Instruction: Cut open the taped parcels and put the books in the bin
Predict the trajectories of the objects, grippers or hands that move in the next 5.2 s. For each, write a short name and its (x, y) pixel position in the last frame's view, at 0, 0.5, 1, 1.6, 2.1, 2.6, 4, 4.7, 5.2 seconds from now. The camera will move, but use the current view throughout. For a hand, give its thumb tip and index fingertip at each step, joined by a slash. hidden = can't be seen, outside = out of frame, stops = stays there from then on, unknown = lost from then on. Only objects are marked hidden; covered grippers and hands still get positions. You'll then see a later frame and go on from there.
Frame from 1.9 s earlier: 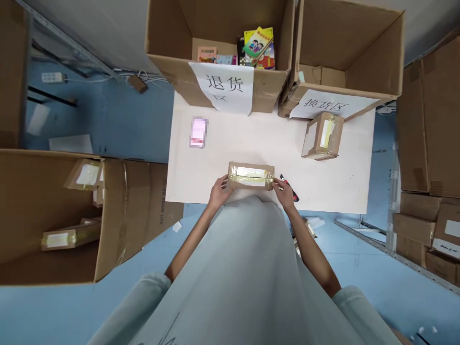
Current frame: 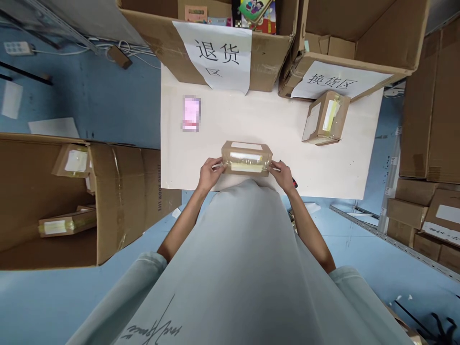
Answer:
long taped cardboard parcel: (247, 158) (248, 163) (249, 161) (250, 164) (265, 165) (252, 164) (252, 158) stops
left hand: (225, 164)/(225, 159) (229, 168)/(227, 161) (231, 172)/(230, 163) (233, 165)/(231, 163) (258, 176)/(258, 168) (236, 165)/(228, 157) (232, 154)/(227, 154) (278, 146)/(280, 135) (317, 152)/(309, 137)

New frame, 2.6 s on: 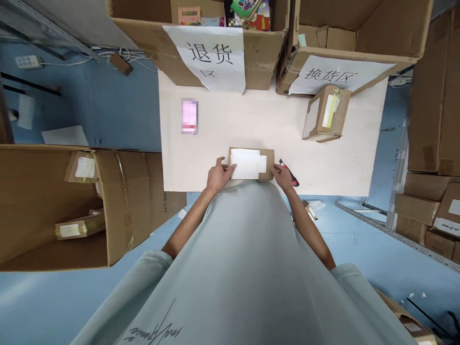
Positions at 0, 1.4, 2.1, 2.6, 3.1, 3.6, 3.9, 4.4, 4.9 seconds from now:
wider taped cardboard parcel: (326, 114) (326, 114) (326, 114) (320, 117) (300, 112) stops
red and black utility knife: (290, 174) (290, 174) (290, 174) (290, 174) (290, 174) (288, 178) (219, 183) (163, 185) (157, 181)
left hand: (234, 166)/(227, 158) (230, 155)/(226, 155) (276, 145)/(277, 134) (317, 150)/(309, 134) (265, 146)/(261, 135) (232, 164)/(228, 154) (231, 170)/(232, 160) stops
right hand: (270, 167)/(270, 166) (273, 161)/(272, 160) (324, 140)/(327, 138) (328, 134)/(322, 130) (283, 161)/(294, 153) (285, 173)/(283, 173) (263, 168)/(264, 164) (237, 167)/(240, 162) (237, 165)/(239, 161)

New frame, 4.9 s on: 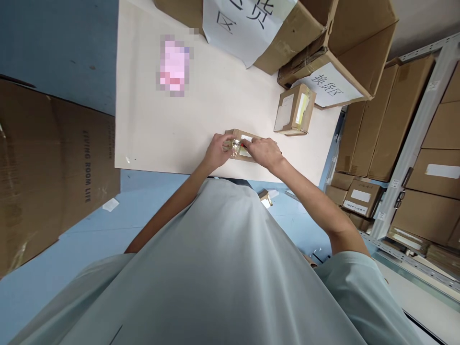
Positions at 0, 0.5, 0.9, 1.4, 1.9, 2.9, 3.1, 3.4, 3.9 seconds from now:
red and black utility knife: (247, 144) (269, 150) (280, 155) (289, 162) (287, 156) (286, 154) (285, 154) (285, 153) (280, 153)
left hand: (233, 151)/(235, 138) (232, 151)/(235, 138) (232, 150)/(232, 138) (234, 148)/(229, 137) (238, 146)/(231, 137) stops
right hand: (247, 146)/(244, 143) (270, 154)/(265, 149) (278, 156)/(273, 153) (289, 164)/(286, 161) (285, 158)/(276, 154) (283, 155)/(276, 153) (285, 155)/(276, 153) (287, 155)/(277, 152) (282, 154)/(272, 151)

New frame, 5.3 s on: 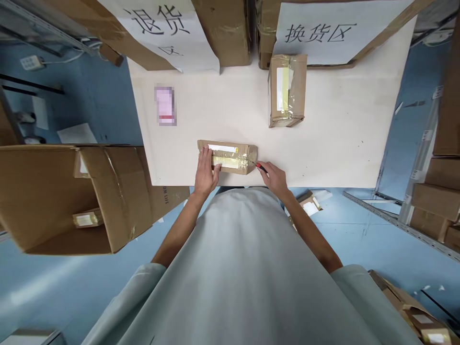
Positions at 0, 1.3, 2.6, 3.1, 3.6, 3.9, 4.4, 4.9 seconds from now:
long taped cardboard parcel: (228, 157) (192, 145) (191, 160) (196, 163) (199, 159) stops
red and black utility knife: (262, 169) hidden (185, 170) (213, 172) (243, 175) (251, 168) (227, 160) (223, 156)
left hand: (221, 165)/(214, 147) (170, 155)/(172, 142) (178, 160)/(185, 153) (181, 163)/(189, 157) (188, 158)/(185, 145) (215, 152)/(211, 135) stops

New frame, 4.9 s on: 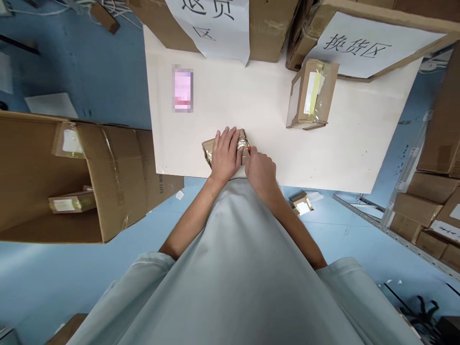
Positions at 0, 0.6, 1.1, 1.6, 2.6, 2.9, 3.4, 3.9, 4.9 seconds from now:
long taped cardboard parcel: (226, 149) (225, 148) (226, 149) (223, 149) (218, 152) (246, 156) (243, 160) (242, 161) (248, 162)
red and black utility knife: (249, 150) (250, 150) (252, 152) (249, 162) (256, 162) (277, 171) (240, 164) (238, 161) (286, 173)
left hand: (244, 146)/(241, 129) (244, 147)/(241, 130) (243, 146)/(241, 130) (239, 146)/(236, 129) (198, 160)/(193, 144) (225, 156)/(225, 144) (225, 162)/(227, 150) (225, 161)/(227, 149) (229, 160)/(228, 151)
right hand: (247, 154)/(250, 154) (251, 157)/(251, 158) (252, 157)/(254, 156) (251, 167)/(250, 170) (251, 153)/(253, 159) (274, 163)/(273, 167) (234, 165)/(241, 163) (231, 161)/(236, 159) (281, 172)/(282, 172)

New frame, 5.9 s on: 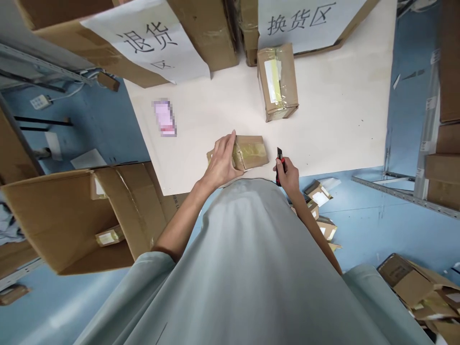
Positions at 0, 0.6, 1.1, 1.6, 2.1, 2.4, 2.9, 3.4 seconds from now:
long taped cardboard parcel: (241, 153) (230, 159) (229, 161) (227, 161) (228, 162) (231, 160) (235, 156) (236, 159)
red and black utility knife: (280, 165) (266, 160) (227, 176) (218, 171) (226, 185) (235, 182) (263, 164) (263, 163)
left hand: (247, 170)/(237, 130) (222, 170)/(217, 147) (216, 154)/(217, 152) (218, 155)/(218, 154) (216, 157)/(218, 155) (215, 154)/(220, 151) (249, 156)/(255, 153) (251, 161)/(253, 157)
right hand: (278, 159)/(275, 163) (260, 158)/(263, 160) (221, 177)/(226, 168) (218, 181)/(225, 172) (225, 192)/(232, 189) (231, 186)/(237, 178) (261, 168)/(261, 164) (262, 166)/(261, 161)

